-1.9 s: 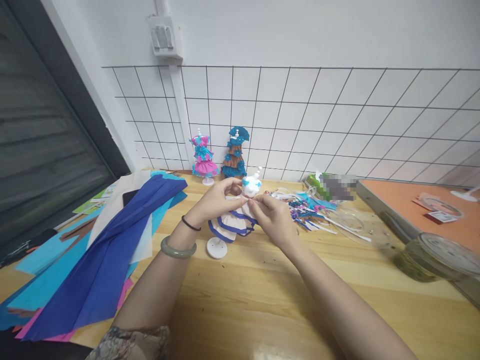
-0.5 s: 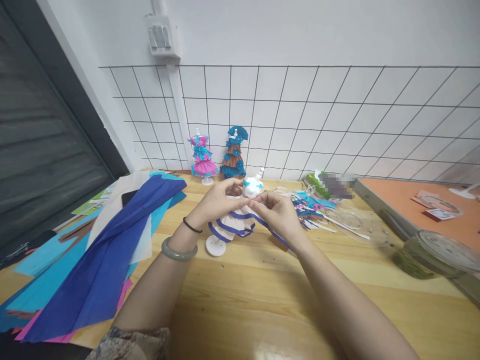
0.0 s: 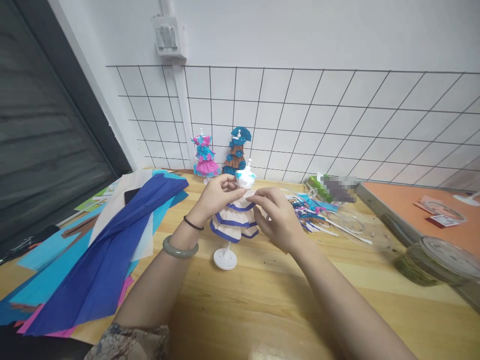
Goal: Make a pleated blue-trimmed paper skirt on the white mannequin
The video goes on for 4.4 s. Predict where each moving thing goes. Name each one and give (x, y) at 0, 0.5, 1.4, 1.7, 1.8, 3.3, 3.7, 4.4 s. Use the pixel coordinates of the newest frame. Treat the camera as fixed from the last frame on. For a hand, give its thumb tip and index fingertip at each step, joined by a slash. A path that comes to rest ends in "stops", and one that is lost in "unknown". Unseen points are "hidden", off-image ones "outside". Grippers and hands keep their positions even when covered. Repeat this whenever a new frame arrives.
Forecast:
blue-trimmed cream paper strip: (249, 204) (246, 203) (265, 233) (266, 236) (264, 239) (273, 231) (274, 231) (271, 227)
left hand: (249, 191)/(243, 184) (250, 192)/(247, 185) (248, 200)/(253, 190) (246, 203)/(252, 191) (245, 206)/(250, 197) (256, 201)/(257, 190) (256, 202)/(256, 190) (253, 203)/(256, 189)
right hand: (258, 208)/(247, 202) (245, 217)/(239, 220) (254, 213)/(262, 220) (257, 223)/(255, 230) (260, 228)/(255, 236) (251, 204)/(263, 216) (253, 207)/(256, 215) (254, 206)/(250, 207)

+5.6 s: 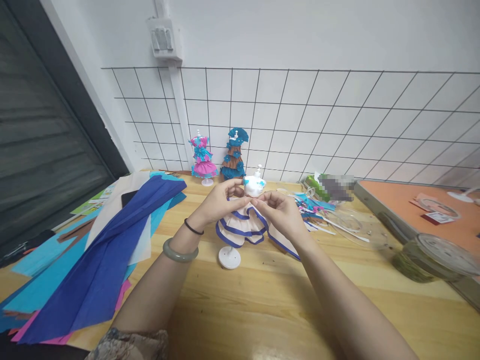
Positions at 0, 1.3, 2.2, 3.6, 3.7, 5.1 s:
blue-trimmed cream paper strip: (266, 224) (270, 224) (264, 218) (243, 205) (242, 205) (257, 225)
left hand: (252, 201)/(251, 185) (254, 205)/(252, 188) (250, 207)/(252, 188) (246, 191)/(242, 178) (245, 192)/(231, 168) (248, 203)/(248, 172)
right hand: (253, 200)/(257, 205) (256, 207)/(253, 212) (254, 204)/(258, 210) (247, 217)/(239, 217) (248, 219)/(238, 219) (256, 221)/(261, 224)

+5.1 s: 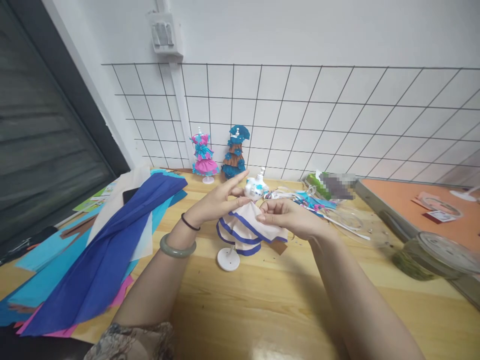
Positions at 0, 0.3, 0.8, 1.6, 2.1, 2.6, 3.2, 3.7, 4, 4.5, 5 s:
blue-trimmed cream paper strip: (258, 222) (260, 223) (257, 230) (261, 215) (260, 215) (259, 219) (258, 215) (257, 214) stops
left hand: (249, 200)/(250, 170) (249, 203)/(248, 171) (245, 211)/(250, 176) (255, 201)/(250, 170) (255, 204)/(253, 173) (257, 209)/(255, 172) (255, 206)/(253, 171) (255, 207)/(255, 172) (256, 205)/(255, 173) (255, 205)/(254, 174) (258, 202)/(254, 177)
right hand: (258, 218)/(262, 222) (260, 221)/(257, 218) (265, 230)/(264, 230) (257, 203)/(262, 214) (253, 214)/(264, 220) (255, 213)/(263, 215) (258, 207)/(255, 212) (258, 206)/(257, 209) stops

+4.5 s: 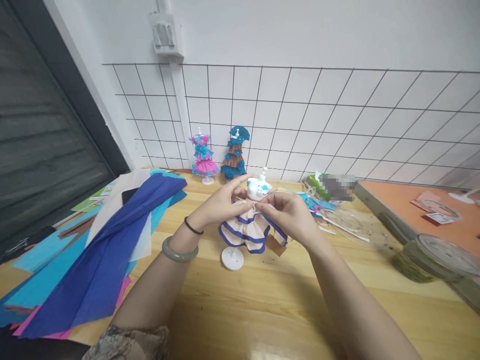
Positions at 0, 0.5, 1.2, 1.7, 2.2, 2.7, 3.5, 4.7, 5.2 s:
right hand: (258, 205)/(261, 211) (258, 204)/(258, 209) (256, 206)/(258, 209) (254, 204)/(261, 206) (253, 213)/(257, 213) (252, 212)/(253, 224) (256, 211)/(260, 215) (254, 207)/(258, 213) (259, 202)/(262, 204)

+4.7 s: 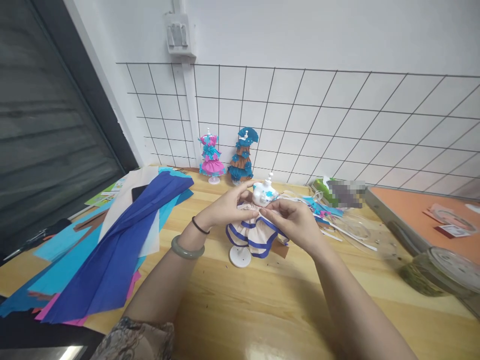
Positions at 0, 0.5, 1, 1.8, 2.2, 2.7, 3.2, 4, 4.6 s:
white mannequin with tiered skirt: (252, 223) (250, 220) (248, 217) (245, 214) (244, 218) (243, 218) (247, 217) stops
blue-trimmed cream paper strip: (259, 215) (258, 213) (254, 207) (250, 208) (255, 223) (255, 224) (260, 225) (257, 218) (259, 220)
left hand: (260, 215)/(263, 181) (262, 205)/(259, 182) (255, 195)/(250, 173) (253, 197)/(256, 178) (248, 208)/(255, 182) (246, 203)/(252, 188) (253, 202)/(257, 188) (260, 208)/(264, 188) (259, 207)/(261, 187)
right hand: (263, 211)/(266, 217) (268, 206)/(271, 208) (262, 219)/(253, 219) (261, 224)/(254, 223) (269, 203)/(263, 214) (258, 221)/(259, 226) (258, 212)/(264, 219) (260, 207)/(263, 213) (263, 211)/(261, 213)

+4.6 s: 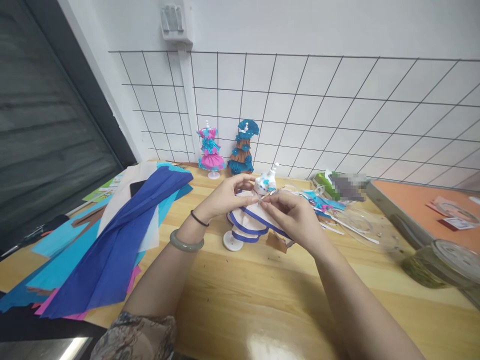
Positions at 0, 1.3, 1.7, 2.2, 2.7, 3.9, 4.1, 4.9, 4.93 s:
blue-trimmed cream paper strip: (260, 214) (257, 205) (258, 205) (257, 206) (249, 202) (252, 211) stops
right hand: (265, 205)/(262, 207) (266, 200)/(266, 204) (266, 200)/(270, 207) (264, 201)/(269, 206) (261, 209)/(252, 206) (258, 206)/(261, 211) (257, 206)/(260, 210) (261, 202)/(263, 204) (261, 202)/(263, 204)

